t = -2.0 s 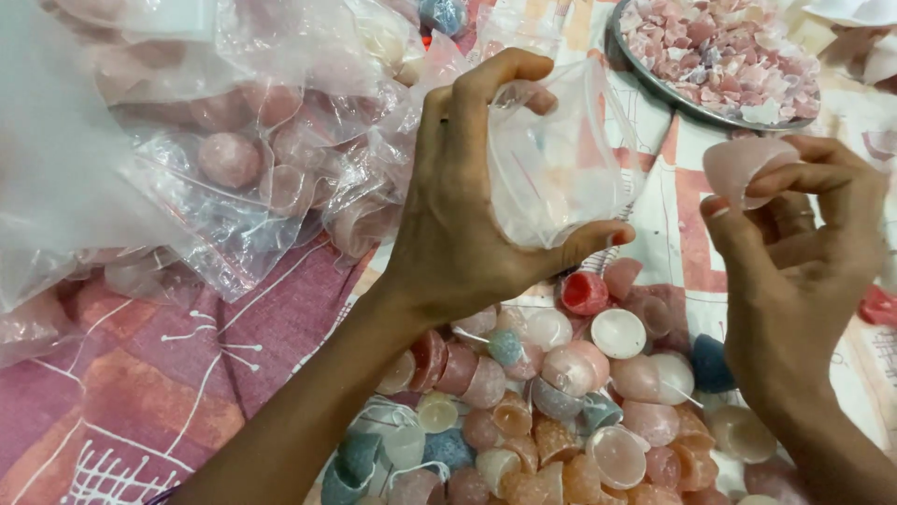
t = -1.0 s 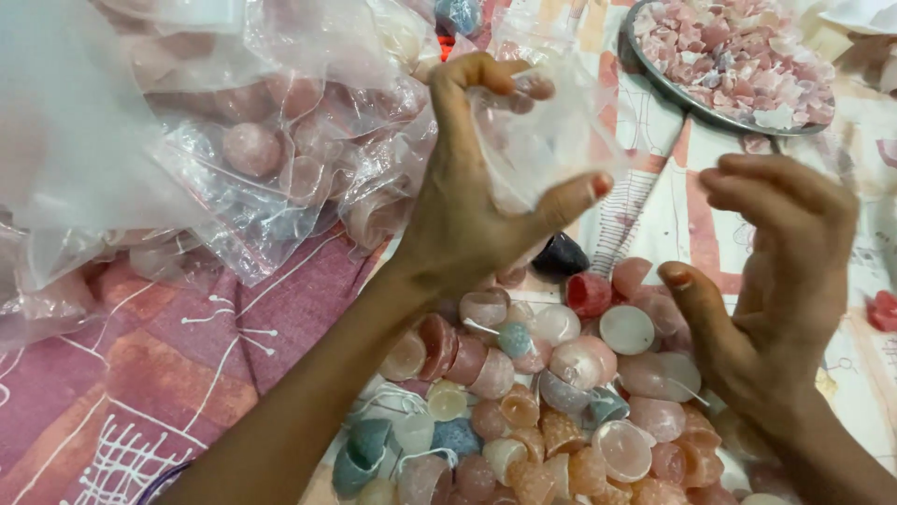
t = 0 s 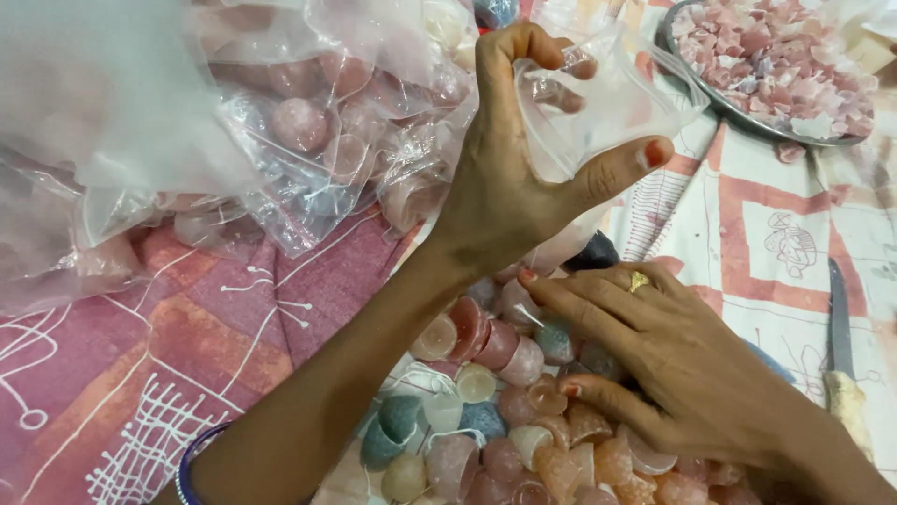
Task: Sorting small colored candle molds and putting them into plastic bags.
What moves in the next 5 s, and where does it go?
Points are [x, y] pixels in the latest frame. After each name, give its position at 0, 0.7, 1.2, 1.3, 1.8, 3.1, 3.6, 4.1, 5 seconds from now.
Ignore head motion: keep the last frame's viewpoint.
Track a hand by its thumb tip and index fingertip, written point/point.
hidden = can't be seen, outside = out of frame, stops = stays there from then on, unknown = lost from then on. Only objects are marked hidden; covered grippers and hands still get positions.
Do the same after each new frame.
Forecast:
small clear zip bag: [603, 119] [676, 176] [675, 194] [671, 186] [633, 145] [644, 139] [650, 139] [647, 141] [628, 139]
pink and white candle mold: [631, 353] [631, 353] [631, 353] [631, 353] [631, 353] [628, 355] [670, 352] [721, 274] hidden
left hand: [650, 174]/[557, 62] [698, 271]/[641, 118] [698, 289]/[653, 134] [699, 279]/[649, 120] [671, 200]/[600, 91] [675, 204]/[611, 84] [678, 204]/[615, 84] [681, 202]/[614, 82] [673, 176]/[610, 77]
right hand: [560, 380]/[534, 284] [703, 293]/[678, 281] [715, 364]/[696, 336] [723, 325]/[707, 300] [694, 327]/[688, 293] [651, 395]/[611, 334] [690, 386]/[650, 333] [719, 301]/[719, 252] [759, 246]/[745, 233]

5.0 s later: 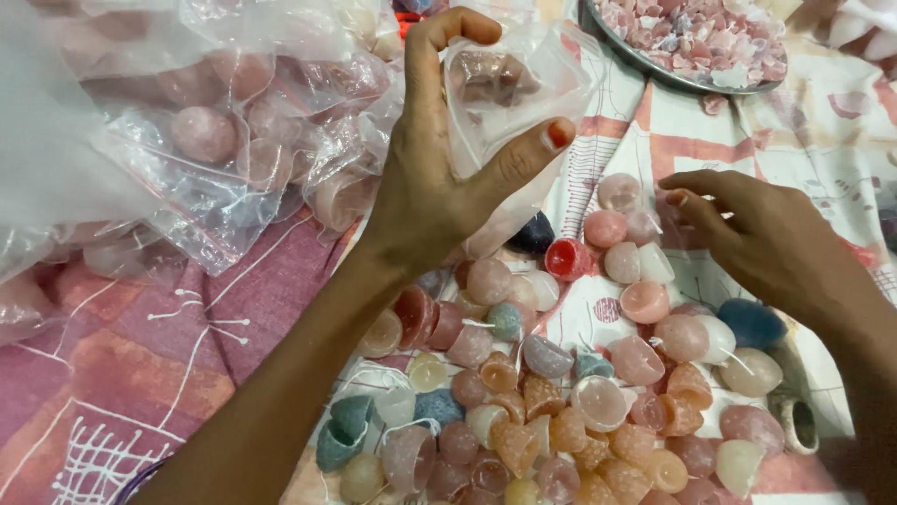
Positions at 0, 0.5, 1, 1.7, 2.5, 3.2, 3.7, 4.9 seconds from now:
small clear zip bag: [512, 112] [510, 107] [580, 158] [508, 86] [579, 187] [515, 125] [518, 120] [647, 160]
blue candle mold: [753, 323] [753, 323] [756, 103] hidden hidden hidden [467, 200] [559, 212]
dark navy candle mold: [531, 234] [531, 234] [531, 234] [531, 234] [557, 185] [510, 207] [516, 210] [591, 215]
left hand: [558, 145]/[484, 49] [554, 163]/[477, 50] [608, 257]/[564, 74] [553, 136]/[456, 8] [621, 270]/[580, 89] [446, 46]/[487, 31] [447, 10]/[490, 7] [638, 136]/[639, 131]
right hand: [680, 201]/[670, 190] [722, 312]/[715, 287] [747, 172]/[751, 155] [542, 272]/[524, 202] [624, 209]/[611, 183] [648, 186]/[628, 160] [636, 212]/[610, 219] [736, 152]/[733, 153]

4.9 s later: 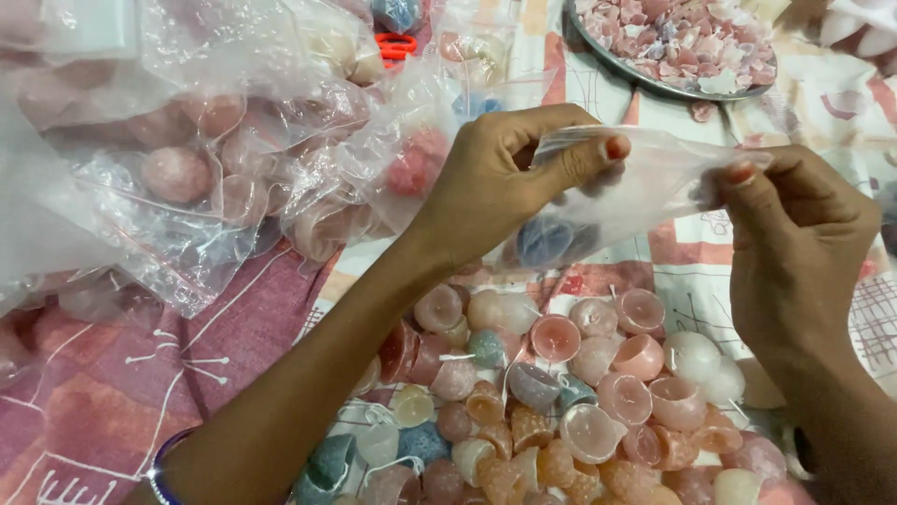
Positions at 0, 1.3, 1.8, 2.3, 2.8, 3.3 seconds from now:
small clear zip bag: [631, 189] [633, 216] [605, 218] [552, 140] [484, 41] [484, 41]
dark navy candle mold: [579, 238] hidden hidden hidden [477, 43] [477, 43]
clear bag of red molds: [411, 159] [411, 159] [418, 156] [425, 153] [430, 164] [424, 165]
left hand: [620, 166]/[623, 157] [642, 188]/[615, 170] [477, 131]/[476, 130] [418, 83]/[428, 23] [434, 80]/[420, 13] [451, 81]/[441, 30]
right hand: [728, 174]/[725, 175] [704, 195]/[703, 198] [695, 206]/[678, 210] unknown

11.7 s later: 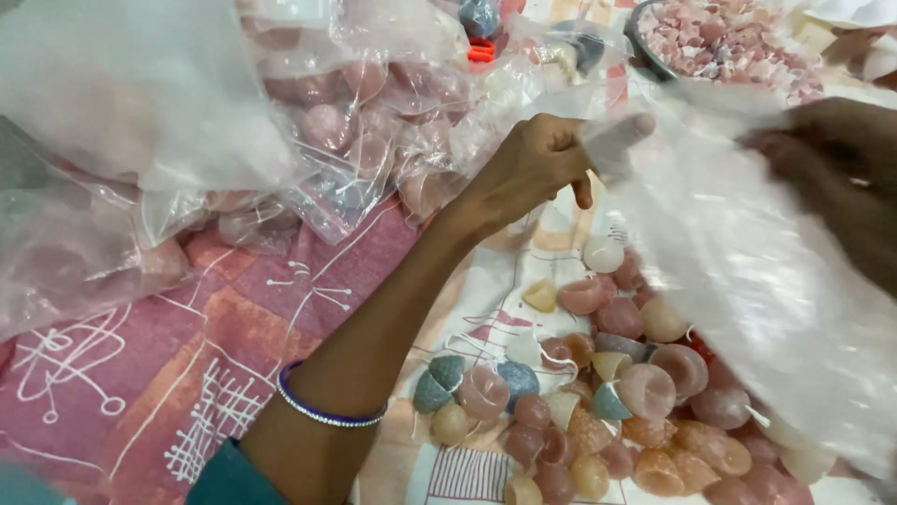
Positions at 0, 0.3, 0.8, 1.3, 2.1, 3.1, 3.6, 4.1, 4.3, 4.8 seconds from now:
large translucent plastic bag: [757, 267] [667, 283] [518, 66] [625, 154] [641, 150] [676, 107] [666, 105] [652, 99] [642, 103] [596, 93]
left hand: [617, 153]/[598, 181] [602, 163]/[607, 178] [391, 1]/outside [651, 179]/[640, 176] [645, 230]/[651, 144] [622, 144]/[628, 133] [644, 174]/[662, 151] [622, 132]/[642, 113] [648, 171]/[664, 147] [639, 156]/[686, 150]
right hand: [745, 162]/[725, 153] [664, 192]/[669, 164] [802, 169]/[813, 139] [640, 237]/[654, 180] [678, 212]/[692, 180] [664, 213]/[636, 176] [648, 229]/[638, 184] [639, 247]/[604, 191] [640, 253]/[625, 212] [591, 237]/[591, 190]

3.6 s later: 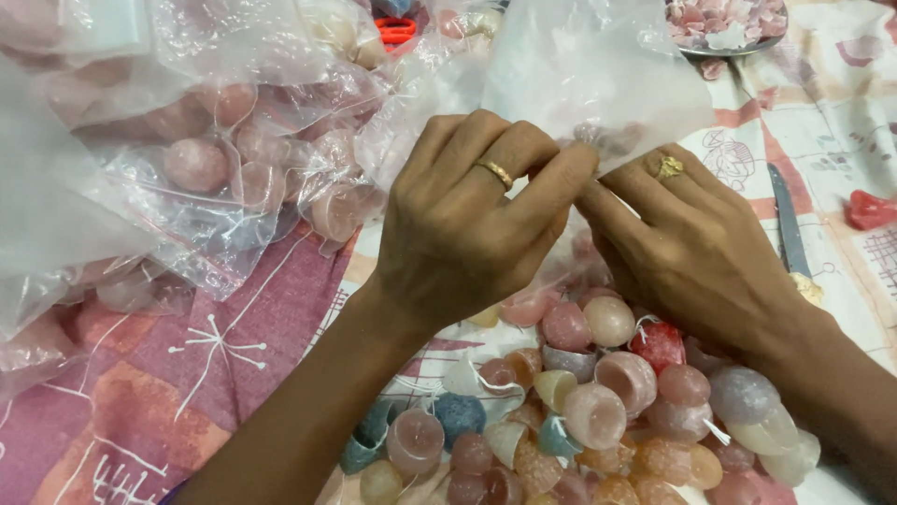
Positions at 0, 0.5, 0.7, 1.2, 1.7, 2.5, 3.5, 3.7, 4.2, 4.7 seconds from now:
large translucent plastic bag: [589, 84] [567, 81] [561, 85] [502, 81] [466, 64] [496, 93] [484, 66] [299, 58] [496, 97] [479, 100]
mottled rose candle mold: [675, 295] [675, 295] [675, 295] [675, 295] [675, 295] [675, 295] [651, 297] [641, 257] [678, 173] [658, 216]
left hand: [567, 179]/[579, 153] [523, 138]/[539, 114] [563, 181]/[573, 153] [553, 162]/[601, 154] [511, 127]/[522, 89] [536, 206]/[557, 157] [470, 148]/[531, 93] [395, 63]/outside [501, 218]/[567, 179] [493, 224]/[546, 177]
right hand: [599, 226]/[578, 177] [590, 249]/[539, 191] [597, 250]/[573, 207] [532, 247]/[532, 185] [585, 198]/[554, 182] [696, 286]/[655, 250] [689, 321]/[624, 267] [660, 281]/[628, 237] [685, 196]/[674, 142] [667, 190]/[659, 159]

